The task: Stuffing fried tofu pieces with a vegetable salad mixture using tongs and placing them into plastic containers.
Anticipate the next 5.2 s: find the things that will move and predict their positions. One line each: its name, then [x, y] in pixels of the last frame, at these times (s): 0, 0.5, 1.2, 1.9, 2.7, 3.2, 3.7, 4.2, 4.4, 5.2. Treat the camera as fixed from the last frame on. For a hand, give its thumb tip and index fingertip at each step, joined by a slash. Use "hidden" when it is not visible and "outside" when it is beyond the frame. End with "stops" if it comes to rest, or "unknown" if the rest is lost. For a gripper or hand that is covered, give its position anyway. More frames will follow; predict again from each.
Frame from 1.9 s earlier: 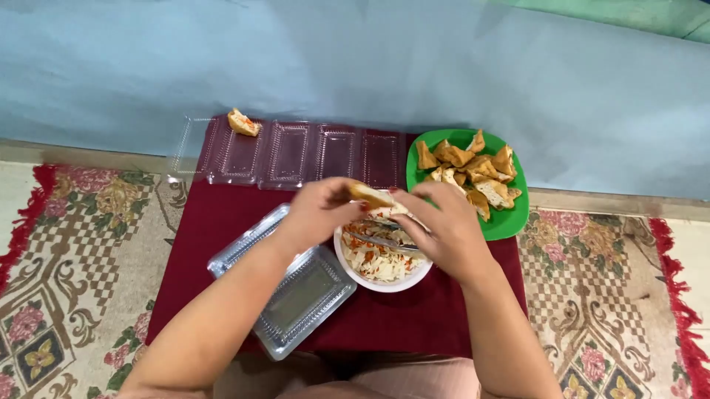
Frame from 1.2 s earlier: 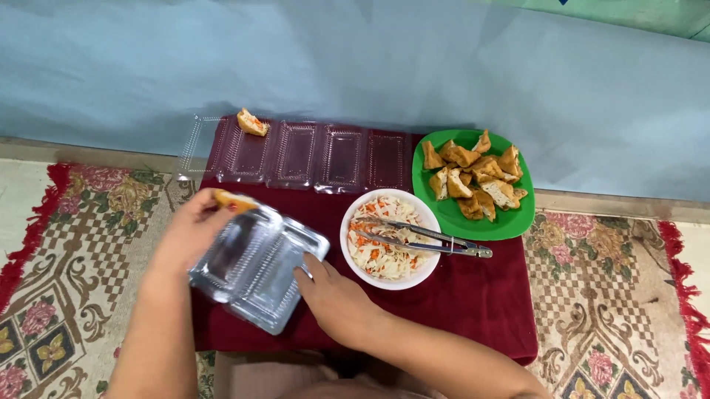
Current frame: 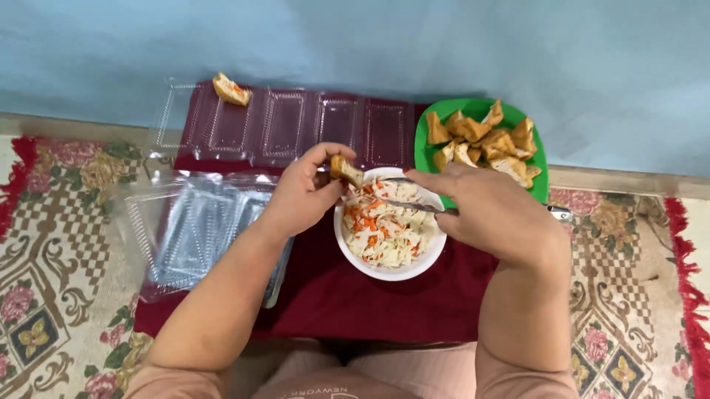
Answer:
metal tongs: [466, 203] [434, 216] [438, 209] [432, 212] [430, 196] [408, 181] [405, 177] [411, 183] [410, 185] [419, 174]
left hand: [341, 185]/[352, 153] [346, 199]/[362, 159] [340, 201]/[353, 150] [332, 182]/[338, 134] [342, 197]/[341, 168] [339, 189]/[336, 143] [339, 189]/[340, 149] [345, 194]/[347, 150] [345, 196]/[347, 149] [337, 183]/[339, 146]
right hand: [446, 221]/[418, 180] [412, 242]/[383, 222] [404, 236]/[389, 214] [396, 238]/[386, 222] [423, 229]/[401, 180] [392, 211]/[380, 177] [385, 206]/[373, 165] [387, 212]/[369, 171] [389, 208]/[369, 168] [390, 205]/[373, 169]

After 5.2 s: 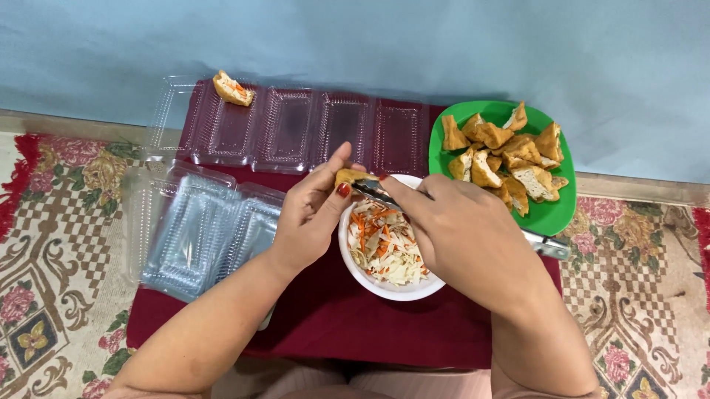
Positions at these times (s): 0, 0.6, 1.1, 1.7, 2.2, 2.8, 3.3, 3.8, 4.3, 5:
metal tongs: [460, 218] [479, 228] [458, 227] [466, 237] [475, 233] [478, 242] [474, 237] [496, 238] [490, 235] [489, 244]
right hand: [407, 219]/[388, 179] [429, 218]/[410, 187] [409, 224]/[386, 178] [425, 237]/[396, 187] [424, 231]/[409, 192] [414, 249]/[410, 241] [412, 245]/[400, 227] [467, 248]/[432, 212] [460, 242]/[428, 208] [465, 248]/[438, 216]

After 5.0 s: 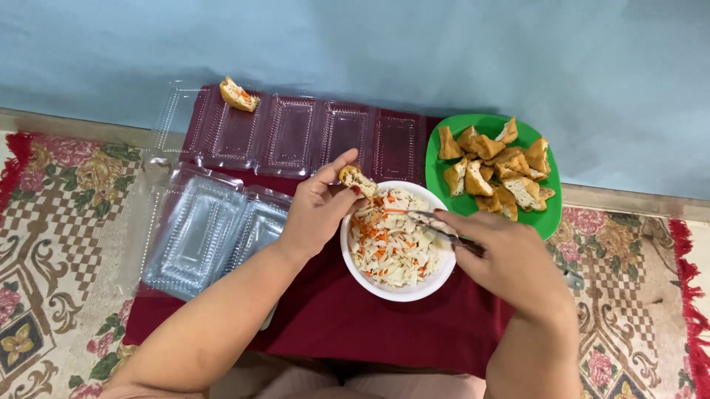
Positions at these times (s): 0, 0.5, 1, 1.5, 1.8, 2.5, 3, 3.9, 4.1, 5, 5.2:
fried tofu piece: [357, 182] [365, 186] [365, 190] [355, 188] [355, 192] [364, 193] [368, 193] [371, 195] [370, 195] [363, 188] [365, 186]
metal tongs: [488, 246] [450, 248] [449, 248] [465, 241] [477, 241] [487, 250] [486, 255] [488, 252] [486, 251] [440, 246] [437, 246]
left hand: [358, 194]/[356, 152] [363, 199]/[364, 156] [367, 205]/[372, 171] [362, 199]/[365, 165] [359, 201]/[370, 170] [360, 204]/[369, 165] [359, 206]/[365, 162] [364, 207]/[370, 161] [363, 208]/[369, 160] [357, 206]/[364, 154] [358, 206]/[364, 153]
right hand: [466, 250]/[440, 219] [428, 244]/[416, 210] [422, 247]/[412, 208] [441, 239]/[430, 199] [447, 238]/[432, 207] [454, 241]/[432, 222] [454, 249]/[438, 225] [456, 240]/[436, 218] [455, 238]/[433, 215] [422, 246]/[407, 207] [419, 247]/[403, 206]

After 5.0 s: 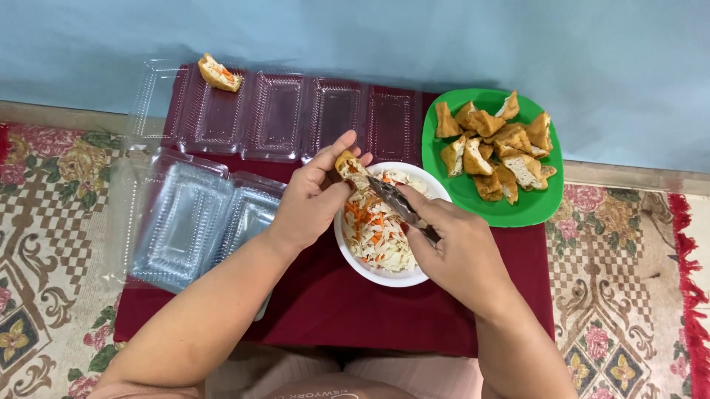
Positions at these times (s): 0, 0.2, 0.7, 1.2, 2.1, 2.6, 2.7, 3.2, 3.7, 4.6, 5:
fried tofu piece: [352, 171] [354, 169] [353, 172] [357, 174] [361, 175] [351, 174] [352, 173] [365, 181] [352, 182] [349, 181] [347, 173]
metal tongs: [433, 231] [430, 230] [446, 234] [444, 238] [435, 237] [465, 236] [463, 234] [433, 231] [450, 231] [485, 235] [492, 220]
left hand: [346, 190]/[351, 134] [346, 190]/[351, 133] [350, 189]/[355, 141] [355, 194]/[360, 141] [354, 198]/[365, 144] [350, 176]/[360, 144] [347, 181]/[362, 145] [369, 215]/[382, 163] [352, 199]/[369, 166] [347, 187]/[368, 167] [346, 187]/[359, 154]
right hand: [415, 232]/[398, 190] [411, 232]/[393, 189] [423, 232]/[406, 192] [415, 225]/[398, 196] [409, 221]/[388, 191] [444, 236]/[431, 185] [442, 234]/[431, 185] [414, 242]/[397, 188] [427, 237]/[416, 181] [452, 239]/[433, 190] [443, 224]/[417, 183]

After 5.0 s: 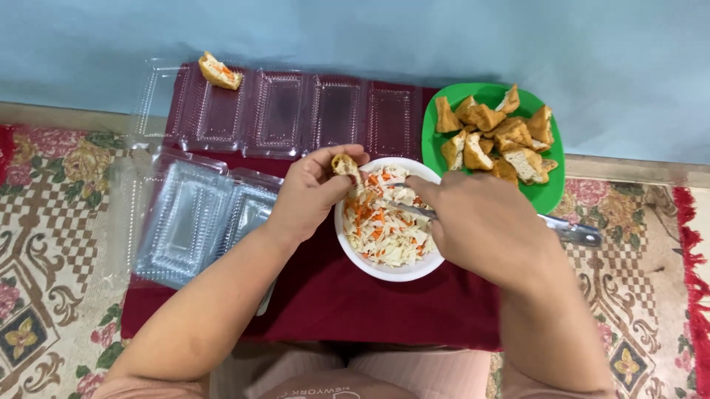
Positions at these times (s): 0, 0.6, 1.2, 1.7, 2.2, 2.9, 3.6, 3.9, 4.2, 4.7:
metal tongs: [491, 215] [481, 213] [485, 191] [468, 202] [473, 212] [499, 227] [481, 210] [504, 213] [475, 216] [457, 219]
left hand: [347, 185]/[359, 152] [350, 187]/[361, 146] [349, 184]/[361, 150] [347, 180]/[359, 147] [356, 187]/[365, 154] [351, 190]/[364, 159] [350, 203]/[362, 141] [362, 197]/[351, 139] [366, 193]/[334, 153] [364, 191]/[343, 154]
right hand: [443, 219]/[417, 179] [443, 215]/[411, 193] [452, 195]/[422, 153] [419, 200]/[398, 167] [419, 210]/[395, 180] [446, 225]/[423, 192] [437, 217]/[406, 192] [465, 212]/[437, 165] [437, 214]/[413, 166] [412, 210]/[395, 164]

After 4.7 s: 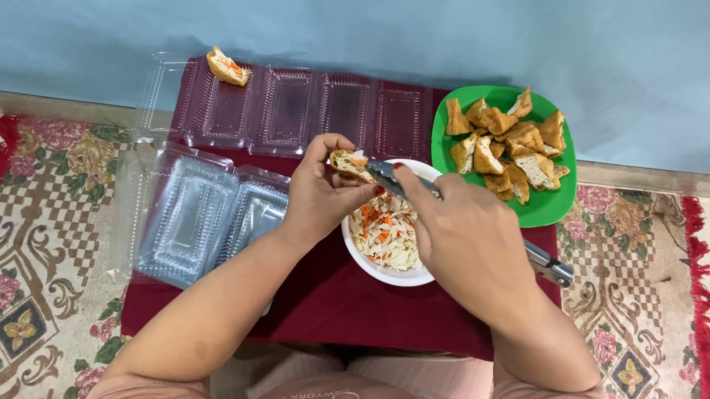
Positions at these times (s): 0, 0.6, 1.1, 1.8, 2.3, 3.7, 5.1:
fried tofu piece: [352, 165] [355, 167] [370, 175] [368, 169] [362, 173] [351, 153] [367, 170]
metal tongs: [469, 221] [473, 225] [514, 229] [534, 242] [532, 241] [471, 236] [485, 226]
left hand: [373, 188]/[352, 150] [362, 181]/[366, 153] [367, 194]/[377, 159] [361, 183]/[370, 145] [351, 183]/[367, 149] [348, 172]/[341, 133] [364, 185]/[373, 159]
right hand: [423, 210]/[407, 162] [425, 215]/[408, 167] [457, 222]/[434, 179] [480, 238]/[446, 203] [471, 235]/[441, 201] [422, 233]/[402, 200] [431, 218]/[415, 171]

